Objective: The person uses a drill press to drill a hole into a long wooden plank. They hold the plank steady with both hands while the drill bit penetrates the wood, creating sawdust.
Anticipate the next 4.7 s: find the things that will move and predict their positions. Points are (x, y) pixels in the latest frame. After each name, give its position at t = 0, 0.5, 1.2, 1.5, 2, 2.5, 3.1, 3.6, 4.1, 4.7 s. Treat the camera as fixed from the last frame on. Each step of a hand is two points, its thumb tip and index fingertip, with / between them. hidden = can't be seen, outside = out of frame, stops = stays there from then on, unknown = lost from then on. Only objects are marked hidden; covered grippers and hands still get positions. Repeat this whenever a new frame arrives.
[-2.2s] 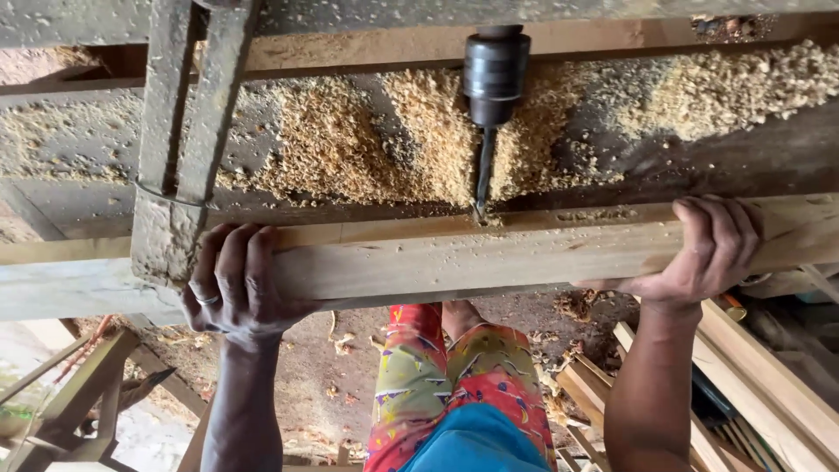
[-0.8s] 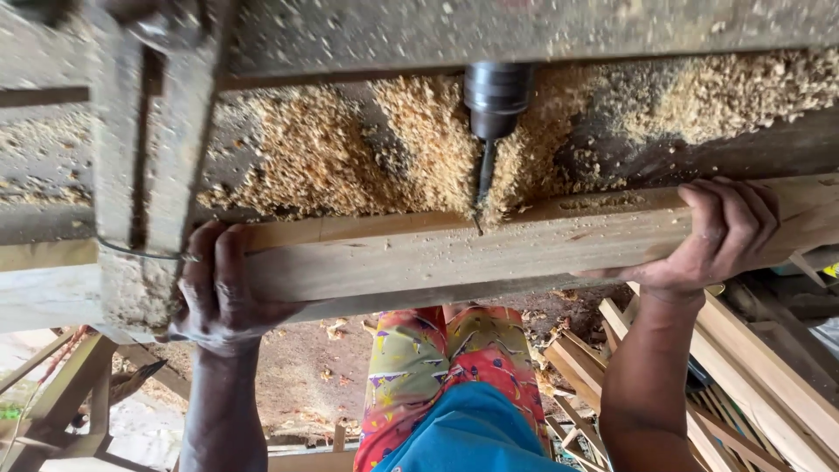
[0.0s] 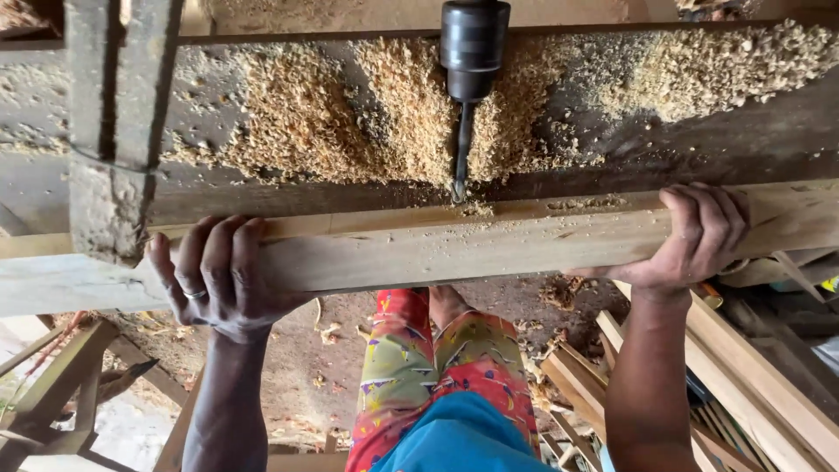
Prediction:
long wooden plank: (422, 249) (428, 246) (416, 242) (415, 238) (413, 235) (424, 259) (423, 244) (425, 239) (424, 234) (426, 226)
left hand: (306, 276)/(253, 221) (300, 262)/(243, 210) (316, 275)/(237, 210) (341, 276)/(242, 206) (311, 262)/(228, 199) (321, 302)/(246, 220) (312, 278)/(251, 206) (318, 270)/(251, 205) (303, 255)/(248, 199) (313, 251)/(244, 197)
right hand: (572, 281)/(667, 192) (566, 278)/(661, 194) (560, 282)/(664, 189) (569, 274)/(669, 180) (569, 268)/(668, 170) (568, 291)/(666, 200) (565, 281)/(666, 194) (568, 280)/(671, 190) (569, 273)/(671, 184) (577, 270)/(675, 172)

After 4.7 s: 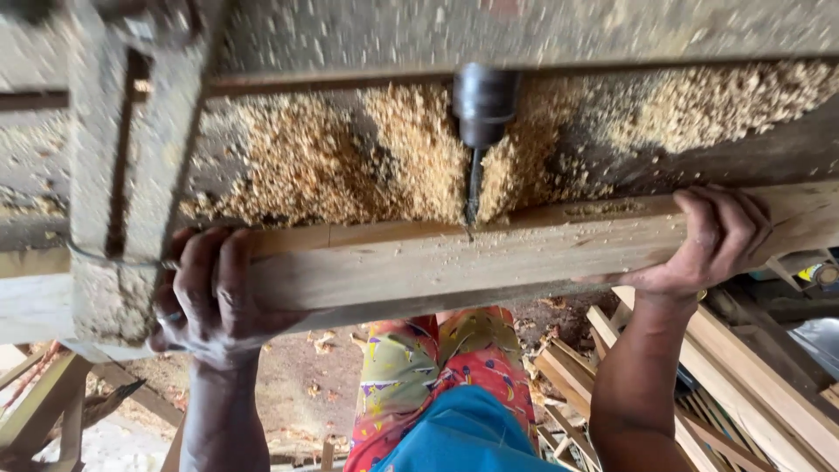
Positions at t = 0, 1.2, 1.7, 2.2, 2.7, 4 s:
long wooden plank: (430, 262) (427, 279) (426, 274) (429, 268) (431, 283) (438, 271)
left hand: (313, 294)/(236, 242) (307, 311)/(250, 257) (304, 300)/(246, 253) (312, 295)/(237, 246) (323, 329)/(252, 271) (311, 305)/(255, 253)
right hand: (586, 299)/(680, 197) (594, 310)/(680, 209) (588, 303)/(680, 204) (591, 297)/(684, 196) (590, 317)/(676, 220) (594, 305)/(690, 209)

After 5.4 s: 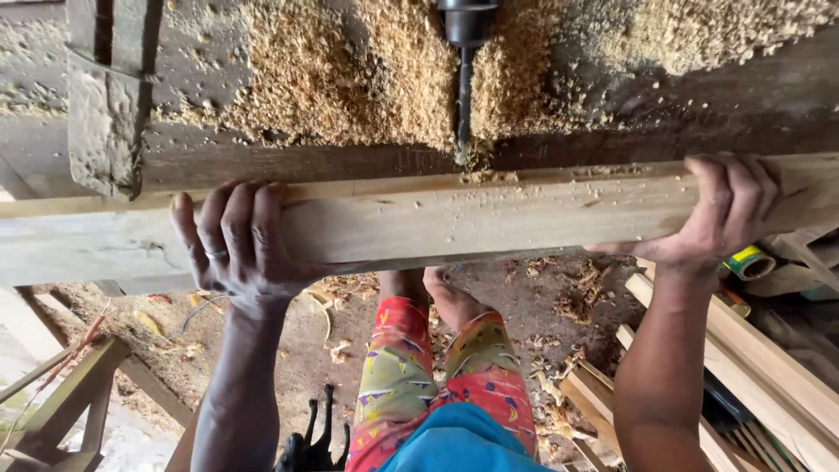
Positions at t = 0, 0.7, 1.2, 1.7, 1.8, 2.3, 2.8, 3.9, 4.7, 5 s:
long wooden plank: (438, 220) (438, 206) (443, 203) (443, 199) (445, 196) (442, 188) (440, 217) (446, 204) (443, 192) (445, 190)
left hand: (344, 267)/(273, 188) (316, 234)/(274, 177) (331, 230)/(274, 174) (330, 216)/(273, 169) (333, 221)/(273, 168) (337, 213)/(268, 160) (322, 247)/(275, 188) (317, 219)/(278, 174) (332, 221)/(276, 169) (325, 214)/(275, 164)
right hand: (596, 260)/(692, 162) (609, 246)/(699, 149) (631, 243)/(701, 144) (612, 239)/(702, 138) (609, 237)/(702, 137) (607, 227)/(708, 125) (604, 255)/(700, 153) (618, 245)/(704, 145) (632, 231)/(710, 130) (634, 233)/(713, 134)

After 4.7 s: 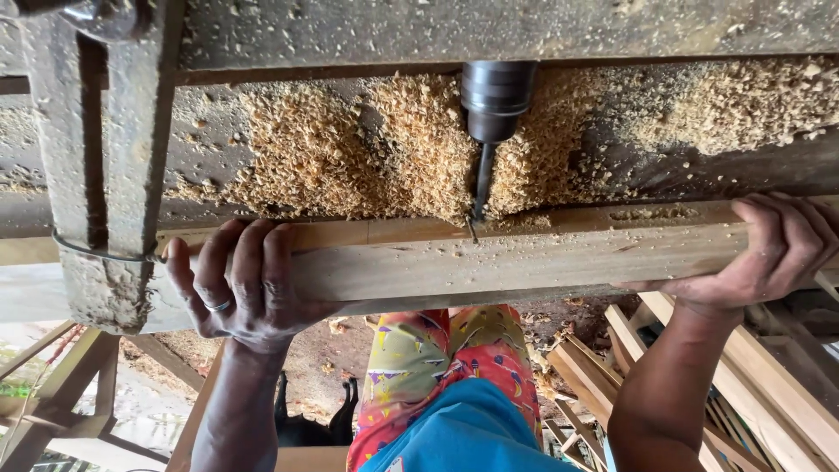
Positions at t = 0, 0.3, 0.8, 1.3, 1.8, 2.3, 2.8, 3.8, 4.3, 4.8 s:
long wooden plank: (454, 260) (455, 255) (459, 271) (461, 270) (462, 291) (452, 270) (459, 269) (463, 256) (457, 259) (460, 282)
left hand: (338, 293)/(276, 233) (331, 288)/(275, 229) (370, 332)/(267, 216) (352, 332)/(262, 219) (377, 343)/(296, 267) (356, 319)/(289, 238) (323, 297)/(287, 233) (341, 287)/(286, 225) (372, 324)/(277, 221) (374, 325)/(300, 248)
right hand: (645, 307)/(739, 202) (646, 301)/(741, 200) (624, 310)/(750, 216) (624, 304)/(746, 221) (621, 322)/(726, 240) (632, 313)/(731, 218) (635, 312)/(734, 214) (639, 299)/(748, 200) (627, 295)/(756, 203) (630, 323)/(739, 231)

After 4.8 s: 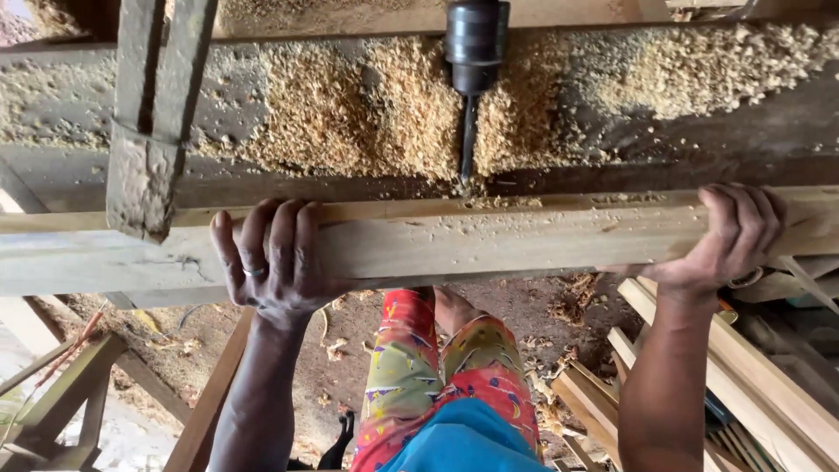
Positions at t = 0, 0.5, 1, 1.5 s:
long wooden plank: (456, 240) (461, 228) (463, 226) (463, 220)
left hand: (377, 275)/(311, 206) (362, 266)/(309, 198) (365, 258)/(307, 198) (361, 251)/(305, 193)
right hand: (616, 280)/(707, 191) (622, 272)/(710, 181) (652, 264)/(712, 177) (628, 262)/(714, 167)

